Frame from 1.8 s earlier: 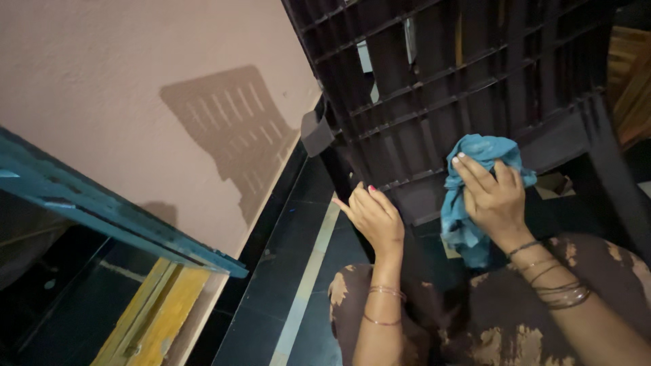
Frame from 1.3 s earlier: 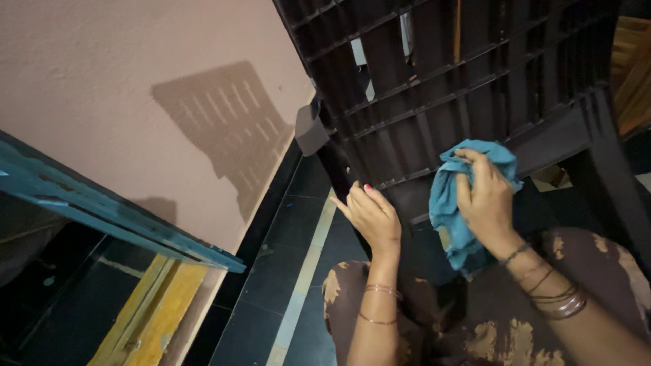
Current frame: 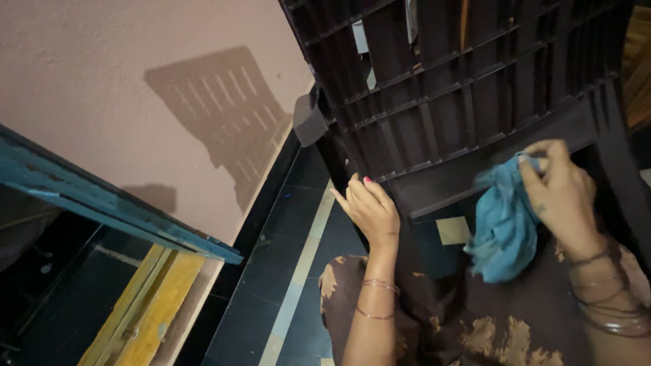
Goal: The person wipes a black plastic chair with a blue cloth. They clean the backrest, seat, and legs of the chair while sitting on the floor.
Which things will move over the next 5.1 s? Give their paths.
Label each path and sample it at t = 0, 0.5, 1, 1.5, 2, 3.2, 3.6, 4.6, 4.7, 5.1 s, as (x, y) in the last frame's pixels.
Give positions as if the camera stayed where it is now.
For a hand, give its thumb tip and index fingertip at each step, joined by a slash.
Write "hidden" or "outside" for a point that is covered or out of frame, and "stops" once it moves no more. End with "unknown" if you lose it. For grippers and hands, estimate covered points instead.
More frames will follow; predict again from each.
blue cloth: (503, 219) (476, 172) (478, 194) (468, 198) (466, 202) (484, 196) (486, 205) (435, 204) (452, 212) (465, 217)
left hand: (368, 181)/(360, 175) (368, 181)/(359, 174) (368, 181)/(358, 174) (367, 181)/(360, 176) (367, 182)/(358, 175) (368, 181)/(361, 175) (374, 180)/(350, 168) (369, 171)/(342, 161) (370, 173)/(344, 163) (373, 173)/(350, 162)
right hand: (528, 168)/(537, 158) (469, 162)/(480, 130) (484, 173)/(488, 161) (472, 163)/(476, 149) (465, 152)/(473, 151) (494, 155)/(498, 150) (504, 161)/(497, 150) (420, 200)/(416, 175) (448, 187)/(449, 160) (471, 191)/(458, 174)

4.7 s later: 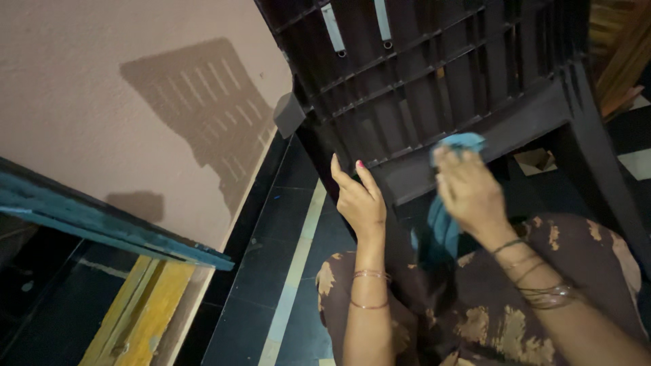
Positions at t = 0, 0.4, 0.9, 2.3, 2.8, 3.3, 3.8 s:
blue cloth: (445, 201) (458, 205) (492, 183) (414, 180) (498, 143) (480, 182) (507, 167)
left hand: (360, 165)/(334, 156) (363, 165)/(339, 155) (386, 171)/(366, 159) (390, 186)/(380, 166) (376, 174)/(375, 165) (369, 172)/(369, 167) (367, 172)/(366, 165)
right hand: (440, 175)/(440, 148) (463, 178)/(449, 162) (527, 120)/(526, 84) (404, 214)/(403, 183) (480, 156)/(500, 130) (495, 156)/(505, 135) (462, 170)/(463, 141)

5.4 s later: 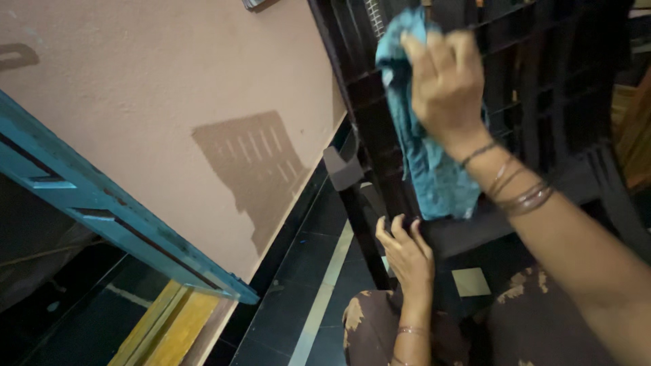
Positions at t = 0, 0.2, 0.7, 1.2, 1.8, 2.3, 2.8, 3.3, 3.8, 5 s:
blue cloth: (422, 137) (435, 190) (437, 184) (455, 144) (472, 211) (481, 105) (469, 182) (478, 152) (488, 117) (527, 106)
left hand: (415, 221)/(398, 215) (414, 222)/(399, 215) (420, 224)/(396, 213) (450, 219)/(427, 191) (386, 107)/(350, 110) (387, 112)/(351, 113) (385, 117)/(349, 119) (387, 116)/(350, 118) stops
right hand: (425, 57)/(412, 41) (428, 146)/(412, 132) (449, 133)/(427, 113) (468, 57)/(465, 26) (480, 182)/(484, 170) (463, 44)/(475, 4) (484, 176)/(485, 156) unknown

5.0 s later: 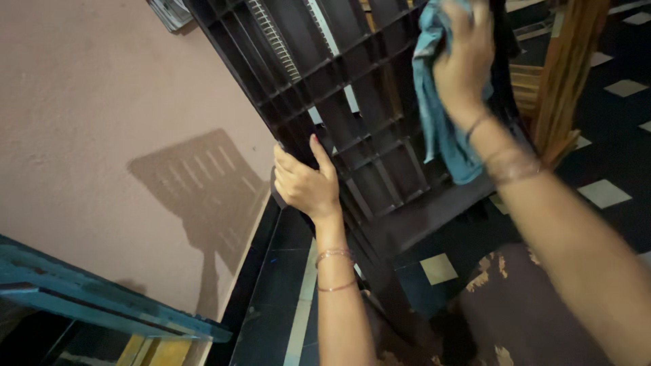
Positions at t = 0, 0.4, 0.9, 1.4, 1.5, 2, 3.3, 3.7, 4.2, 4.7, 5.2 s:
blue cloth: (439, 102) (451, 167) (456, 132) (462, 95) (460, 95) (488, 158) (496, 154) (480, 179) (494, 187) (409, 230) (455, 180)
left hand: (312, 137)/(276, 144) (310, 136)/(272, 145) (310, 139)/(273, 147) (310, 137)/(273, 146) (310, 137)/(273, 145) (303, 134)/(267, 141) (302, 140)/(265, 147) stops
right hand: (454, 46)/(449, 14) (474, 164)/(469, 146) unknown

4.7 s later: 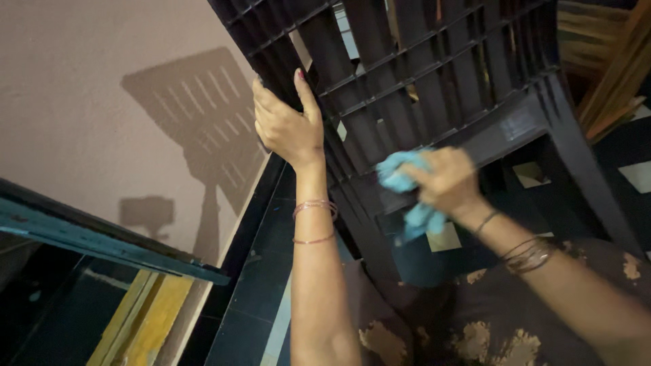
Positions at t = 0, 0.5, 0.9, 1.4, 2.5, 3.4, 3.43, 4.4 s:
blue cloth: (410, 188) (470, 139) (377, 212) (443, 196) (455, 204) (373, 136) (375, 138) (367, 157)
left hand: (297, 73)/(255, 77) (298, 77)/(255, 83) (299, 78)/(255, 84) (298, 78)/(253, 86) (371, 186)/(344, 166) (365, 194)/(352, 170) (365, 194)/(353, 170) (362, 190)/(341, 171)
right hand: (425, 171)/(407, 167) (456, 144)/(472, 144) (367, 219)/(361, 204) (397, 197)/(403, 190) (452, 158)/(464, 159) (359, 106)/(333, 93) (360, 114)/(336, 101) (365, 148)/(341, 138)

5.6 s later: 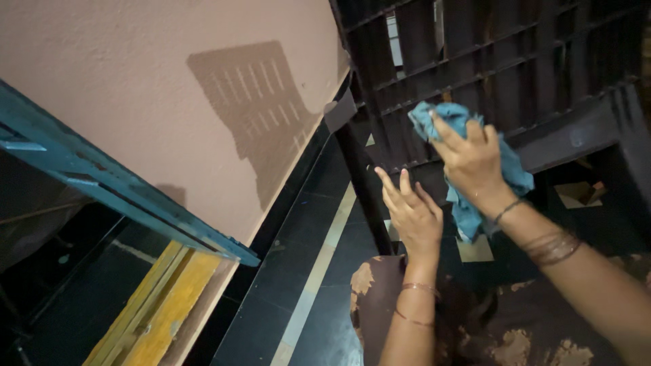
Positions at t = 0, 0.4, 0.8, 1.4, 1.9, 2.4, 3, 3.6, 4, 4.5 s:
blue cloth: (463, 158) (459, 174) (456, 154) (434, 159) (456, 192) (459, 195) (471, 192) (467, 196) (476, 174) (511, 175)
left hand: (418, 184)/(400, 170) (418, 184)/(406, 170) (417, 184)/(406, 173) (417, 184)/(406, 174) (420, 188)/(408, 176) stops
right hand: (449, 144)/(436, 134) (459, 164)/(436, 140) (445, 151)/(438, 121) (436, 148)/(424, 121) (454, 163)/(445, 158) (476, 172)/(467, 147) (478, 172)/(472, 139) (479, 168)/(486, 152) (480, 142)/(469, 121) (494, 168)/(510, 141)

